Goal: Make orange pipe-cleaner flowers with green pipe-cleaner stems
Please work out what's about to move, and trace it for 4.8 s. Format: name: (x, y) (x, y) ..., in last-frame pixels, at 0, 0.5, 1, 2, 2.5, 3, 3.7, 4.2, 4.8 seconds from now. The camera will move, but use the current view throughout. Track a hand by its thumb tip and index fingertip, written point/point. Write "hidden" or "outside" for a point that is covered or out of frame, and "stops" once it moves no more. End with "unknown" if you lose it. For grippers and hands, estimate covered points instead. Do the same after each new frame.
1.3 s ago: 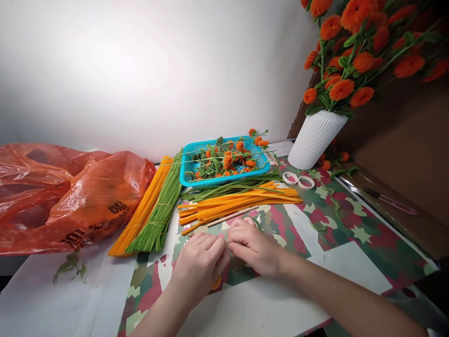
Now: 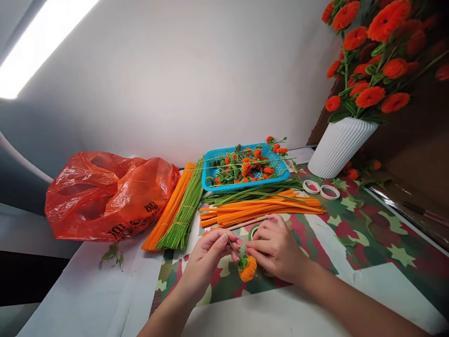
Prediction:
orange pipe-cleaner flower with green stem: (246, 266) (242, 254) (235, 248) (252, 236) (257, 229) (244, 241) (247, 244) (243, 239) (244, 243)
left hand: (229, 234)/(237, 242) (218, 237)/(226, 244) (213, 254)/(229, 254) (222, 239)/(233, 243) (230, 248)/(242, 267) (241, 246)/(238, 249) (243, 251)/(246, 245) (242, 242)/(234, 241) (244, 245)/(239, 249)
right hand: (248, 245)/(248, 251) (250, 241)/(245, 241) (255, 235)/(247, 218) (259, 239)/(252, 237) (261, 237)/(255, 222) (247, 249)/(237, 232) (252, 248)/(257, 260) (254, 241)/(261, 254) (252, 247)/(256, 260)

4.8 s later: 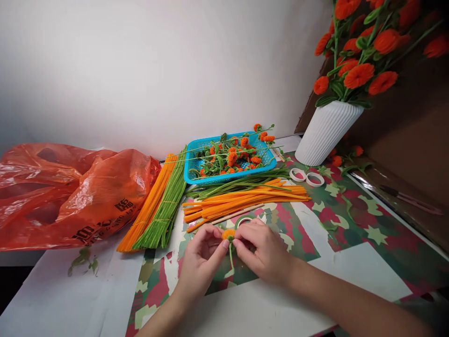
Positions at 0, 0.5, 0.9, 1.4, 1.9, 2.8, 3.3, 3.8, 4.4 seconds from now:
left hand: (228, 240)/(223, 243) (232, 244)/(231, 248) (231, 244)/(230, 248) (232, 248)/(233, 253) (228, 236)/(223, 236) (228, 238)/(230, 242) (224, 234)/(224, 238) (226, 236)/(226, 241) (225, 234)/(227, 225)
right hand: (237, 240)/(241, 253) (238, 246)/(242, 256) (237, 241)/(243, 247) (242, 245)/(252, 253) (242, 234)/(248, 242) (237, 236)/(245, 247) (234, 238)/(245, 251) (234, 242)/(244, 256) (236, 240)/(243, 251)

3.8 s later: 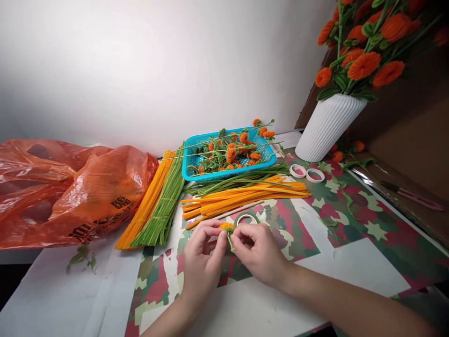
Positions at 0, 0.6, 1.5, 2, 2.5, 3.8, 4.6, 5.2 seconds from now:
orange pipe-cleaner flower with green stem: (227, 229) (228, 235) (227, 242) (213, 241) (218, 233) (203, 264) hidden hidden
left hand: (224, 233)/(225, 238) (223, 231)/(226, 222) (229, 235)/(231, 231) (214, 221)/(224, 231) (221, 235)/(223, 220) (224, 264)/(223, 265) (77, 210)/(75, 209) (101, 176)/(96, 181)
right hand: (233, 239)/(243, 252) (235, 237)/(242, 248) (245, 218)/(240, 221) (243, 225)/(240, 229) (250, 222)/(252, 231) (222, 252)/(218, 252) (225, 260)/(214, 264) (232, 234)/(228, 230)

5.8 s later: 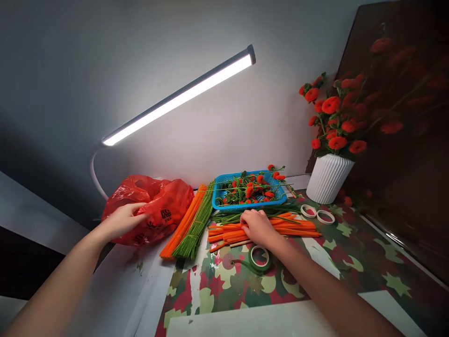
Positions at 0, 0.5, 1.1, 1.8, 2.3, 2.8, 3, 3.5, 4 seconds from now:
orange pipe cleaner: hidden hidden (231, 197) (190, 227) (213, 226) (203, 231) (204, 230) (205, 230) (207, 226)
orange pipe cleaner: hidden hidden (253, 206) (280, 207) (287, 219) (286, 224) (286, 224) (287, 228) (288, 229)
left hand: (161, 216)/(158, 215) (145, 186)/(142, 178) (217, 192)/(218, 186) (178, 181)/(182, 204) (233, 212)/(240, 212) (239, 208)/(238, 210) (242, 207)/(239, 211) (242, 209)/(241, 211) (242, 220)/(245, 222)
right hand: (244, 226)/(243, 227) (242, 228)/(244, 227) (251, 206)/(253, 210) (260, 199)/(254, 196) (257, 209)/(249, 208) (251, 215)/(252, 221) (253, 217)/(254, 222) (257, 221)/(255, 223) (248, 218)/(250, 232)

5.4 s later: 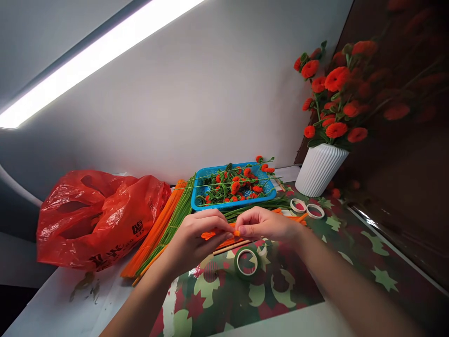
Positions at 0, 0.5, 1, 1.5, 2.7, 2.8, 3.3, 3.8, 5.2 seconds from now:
orange pipe cleaner: (168, 246) (169, 243) (170, 257) (167, 255) (173, 255) (174, 256) (184, 249) (178, 247) (171, 244)
orange pipe cleaner: (293, 222) (286, 217) (286, 224) (289, 227) (289, 233) (290, 232) (291, 220) (288, 224) (289, 224)
left hand: (229, 232)/(235, 237) (227, 230)/(227, 238) (227, 228)/(226, 232) (230, 231)/(233, 234) (227, 222)/(231, 223) (228, 223)/(231, 222) (231, 227)/(229, 234) (230, 230)/(234, 229) (231, 235)/(235, 238)
right hand: (236, 233)/(239, 240) (234, 234)/(238, 236) (232, 229)/(236, 234) (231, 224)/(236, 234) (234, 220)/(237, 225) (236, 221)/(237, 225) (237, 222)/(240, 229) (234, 227)/(241, 232) (240, 240)/(242, 242)

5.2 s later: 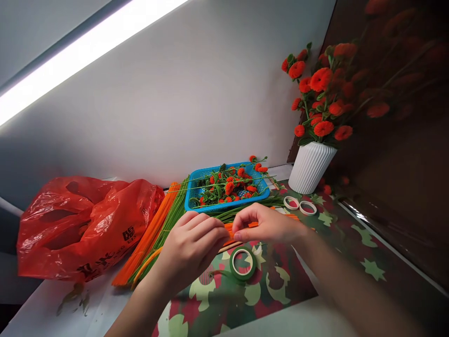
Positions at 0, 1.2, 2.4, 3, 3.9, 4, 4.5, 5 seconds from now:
orange pipe cleaner: (163, 249) (169, 248) (166, 249) (164, 255) (194, 287) (192, 291) (193, 294) (196, 273)
orange pipe cleaner: (281, 222) (281, 221) (281, 218) (282, 219) (276, 221) (276, 221) (274, 222) (264, 199)
left hand: (225, 236)/(228, 239) (225, 229)/(229, 225) (222, 230)/(230, 229) (225, 229)/(227, 232) (225, 277)/(227, 281) (224, 277)/(229, 282) (227, 276)/(225, 281) (227, 250)/(223, 258)
right hand: (233, 240)/(236, 242) (233, 226)/(236, 233) (233, 231)/(239, 238) (233, 228)/(237, 237) (239, 267)/(243, 274) (240, 268)/(242, 275) (240, 264)/(243, 272) (232, 239)/(235, 247)

